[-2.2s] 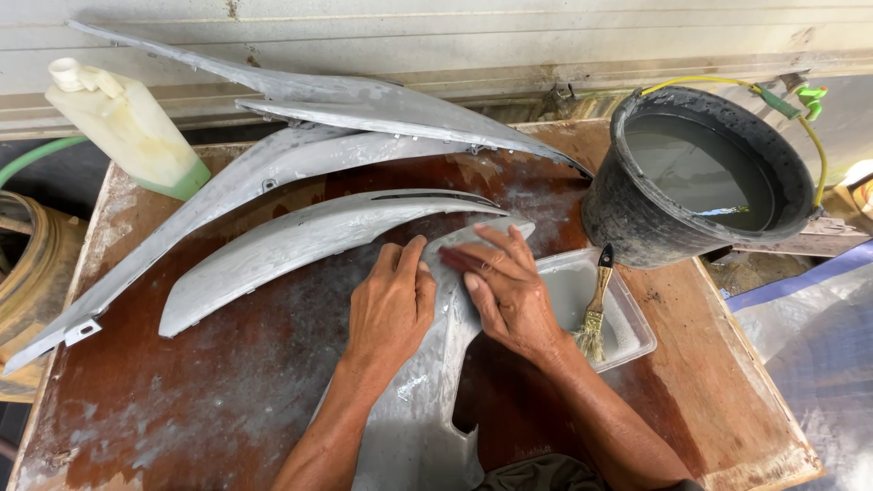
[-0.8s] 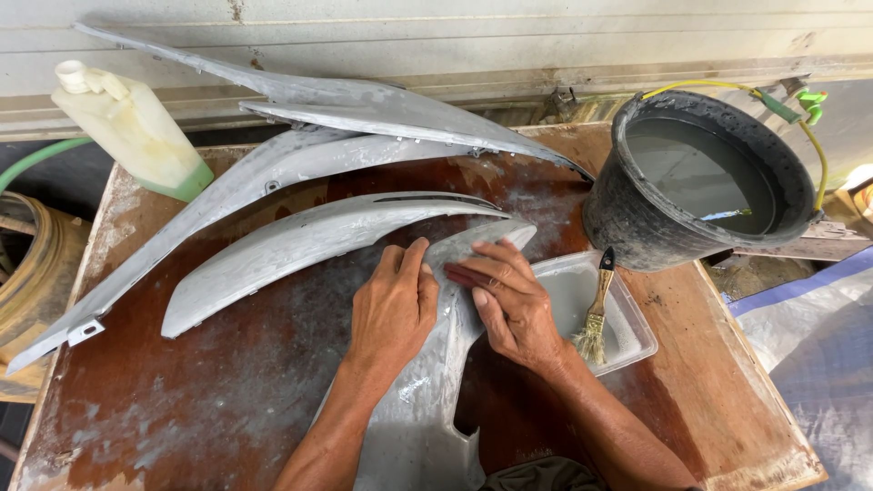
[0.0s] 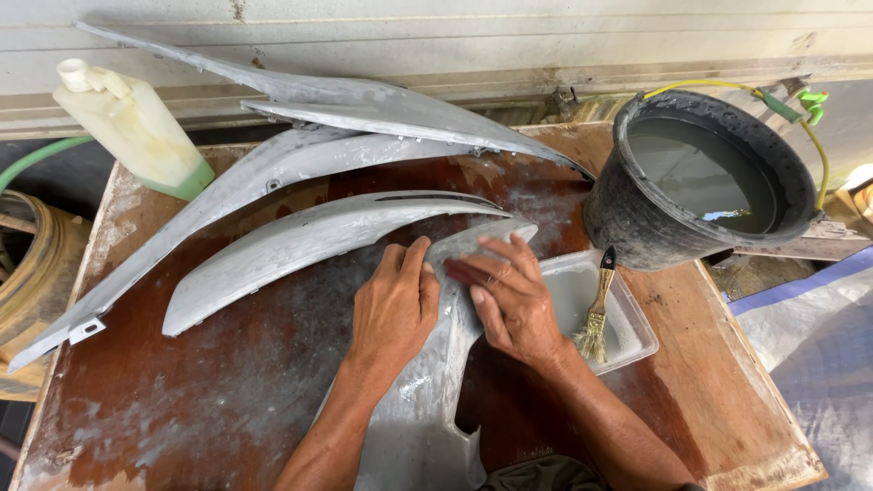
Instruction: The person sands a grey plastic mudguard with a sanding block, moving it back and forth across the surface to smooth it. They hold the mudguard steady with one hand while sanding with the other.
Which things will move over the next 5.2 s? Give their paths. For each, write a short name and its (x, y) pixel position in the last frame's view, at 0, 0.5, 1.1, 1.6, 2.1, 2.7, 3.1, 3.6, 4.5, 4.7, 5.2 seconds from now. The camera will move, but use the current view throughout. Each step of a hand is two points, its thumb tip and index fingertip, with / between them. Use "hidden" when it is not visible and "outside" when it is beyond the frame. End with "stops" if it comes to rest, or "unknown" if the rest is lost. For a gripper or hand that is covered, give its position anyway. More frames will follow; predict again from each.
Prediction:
dark red sanding block: (464, 273) (483, 253) (475, 254) (458, 268) (457, 270) (464, 261) (467, 266) (469, 268) (470, 278) (480, 264) (486, 258)
right hand: (471, 287)/(456, 269) (483, 266)/(472, 249) (477, 267)/(463, 254) (461, 283)/(449, 269) (460, 286)/(448, 270) (467, 275)/(455, 260) (469, 280)/(455, 265) (474, 283)/(459, 268) (477, 292)/(461, 277) (488, 279)/(473, 261) (492, 273)/(477, 257)

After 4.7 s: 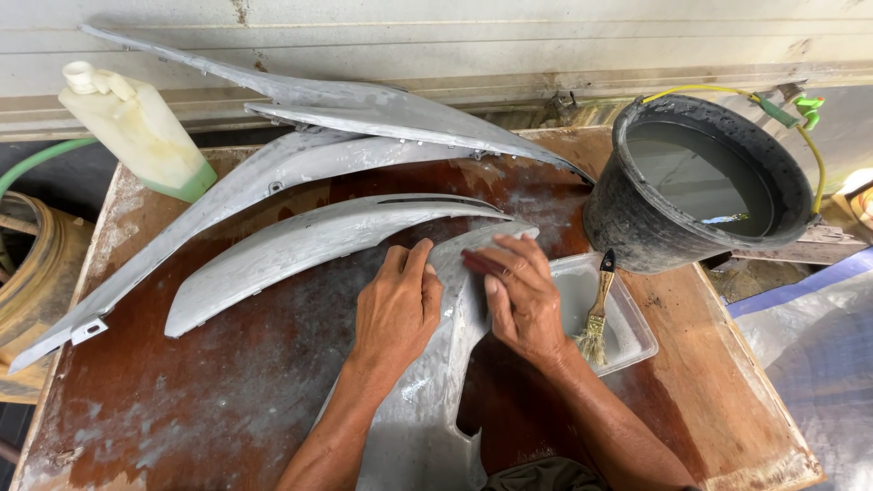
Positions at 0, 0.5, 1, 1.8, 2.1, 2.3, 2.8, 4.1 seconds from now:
dark red sanding block: (482, 263) (487, 257) (494, 250) (482, 241) (459, 254) (482, 237) (474, 238) (462, 241)
left hand: (424, 269)/(428, 246) (424, 269)/(428, 245) (424, 269)/(428, 244) (423, 268)/(426, 244) (423, 268)/(424, 241) (423, 269)/(422, 240) (423, 270)/(421, 236) (422, 270)/(414, 231)
right hand: (489, 278)/(474, 260) (493, 272)/(478, 256) (497, 263)/(484, 251) (482, 249)/(477, 249) (457, 267)/(448, 259) (484, 242)/(474, 241) (476, 248)/(467, 245) (464, 256)/(454, 244)

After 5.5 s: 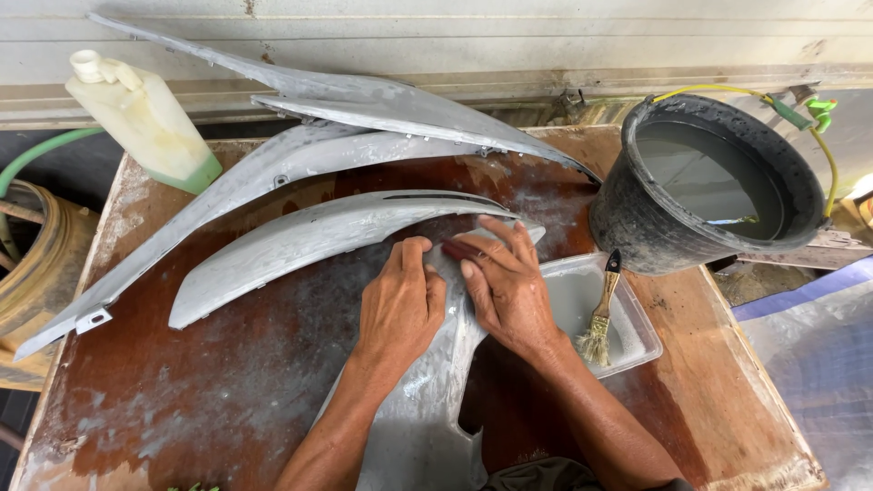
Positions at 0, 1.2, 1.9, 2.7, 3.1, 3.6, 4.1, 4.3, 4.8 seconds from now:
dark red sanding block: (461, 252) (457, 253) (498, 226) (489, 245) (485, 251) (474, 277) (509, 245) (508, 246) (495, 251)
left hand: (425, 271)/(426, 245) (425, 269)/(425, 242) (430, 270)/(432, 246) (434, 268)/(442, 242) (435, 269)/(442, 243) (434, 269)/(441, 243) (464, 276)/(453, 242) (484, 289)/(474, 252) (418, 293)/(399, 259)
right hand: (463, 264)/(451, 252) (460, 265)/(449, 253) (504, 235)/(487, 225) (493, 256)/(479, 244) (488, 266)/(473, 252) (484, 293)/(464, 273) (514, 257)/(497, 243) (511, 257)/(494, 246) (498, 264)/(484, 254)

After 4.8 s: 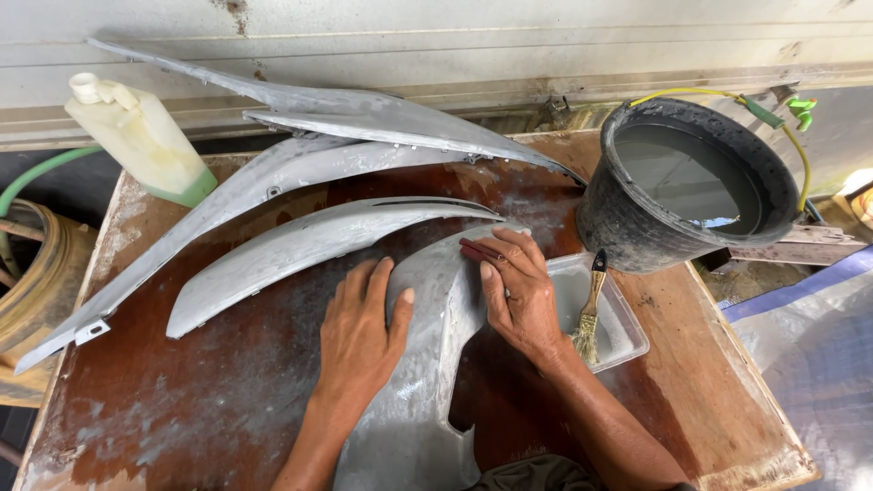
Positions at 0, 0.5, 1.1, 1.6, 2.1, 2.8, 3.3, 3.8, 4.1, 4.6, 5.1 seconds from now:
dark red sanding block: (479, 252) (463, 273) (466, 264) (473, 254) (460, 261) (461, 250) (455, 250) (461, 243) (454, 245) (452, 251) (460, 243)
right hand: (482, 265)/(469, 256) (471, 288)/(454, 271) (468, 277)/(456, 266) (476, 268)/(464, 255) (462, 276)/(451, 263) (463, 262)/(453, 253) (459, 262)/(446, 253) (464, 252)/(452, 247) (457, 257)/(444, 248) (456, 264)/(441, 252) (462, 258)/(449, 242)

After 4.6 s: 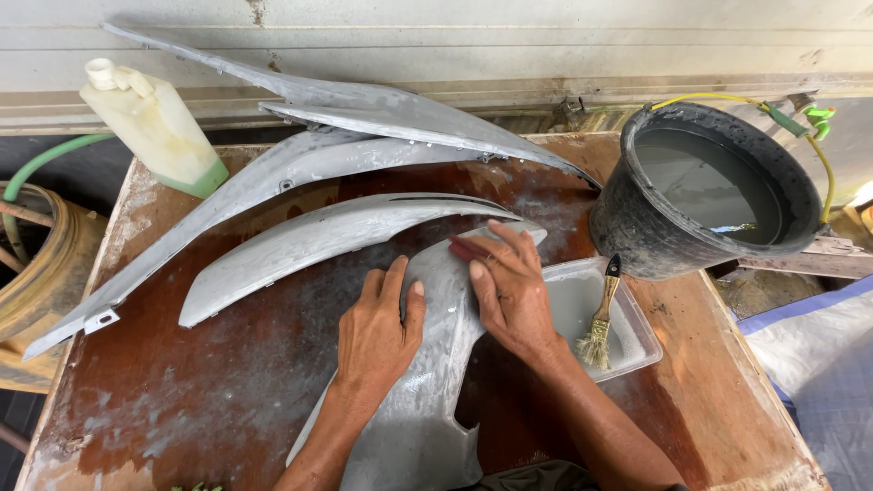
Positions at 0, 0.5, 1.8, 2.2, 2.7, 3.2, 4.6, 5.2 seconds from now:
dark red sanding block: (468, 250) (476, 242) (453, 257) (450, 262) (435, 272) (443, 256) (475, 234) (489, 234)
right hand: (472, 263)/(456, 250) (478, 257)/(465, 240) (454, 274)/(442, 256) (451, 280)/(439, 263) (439, 289)/(426, 269) (444, 276)/(433, 252) (477, 245)/(466, 236) (498, 246)/(474, 233)

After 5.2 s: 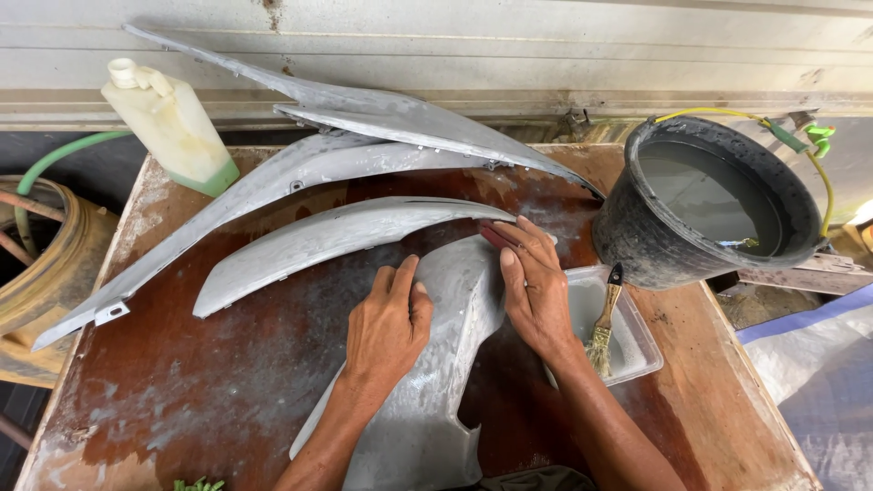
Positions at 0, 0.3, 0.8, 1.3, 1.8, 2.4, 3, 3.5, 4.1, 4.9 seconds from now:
dark red sanding block: (496, 237) (479, 279) (475, 294) (479, 292) (476, 294) (497, 271) (485, 278) (494, 266) (471, 285) (480, 263)
right hand: (505, 249)/(482, 236) (486, 296)/(466, 273) (485, 316)/(464, 288) (488, 318)/(469, 288) (483, 318)/(465, 290) (497, 294)/(485, 263) (487, 298)/(473, 276) (500, 284)/(486, 264) (476, 300)/(460, 282) (485, 281)/(470, 260)

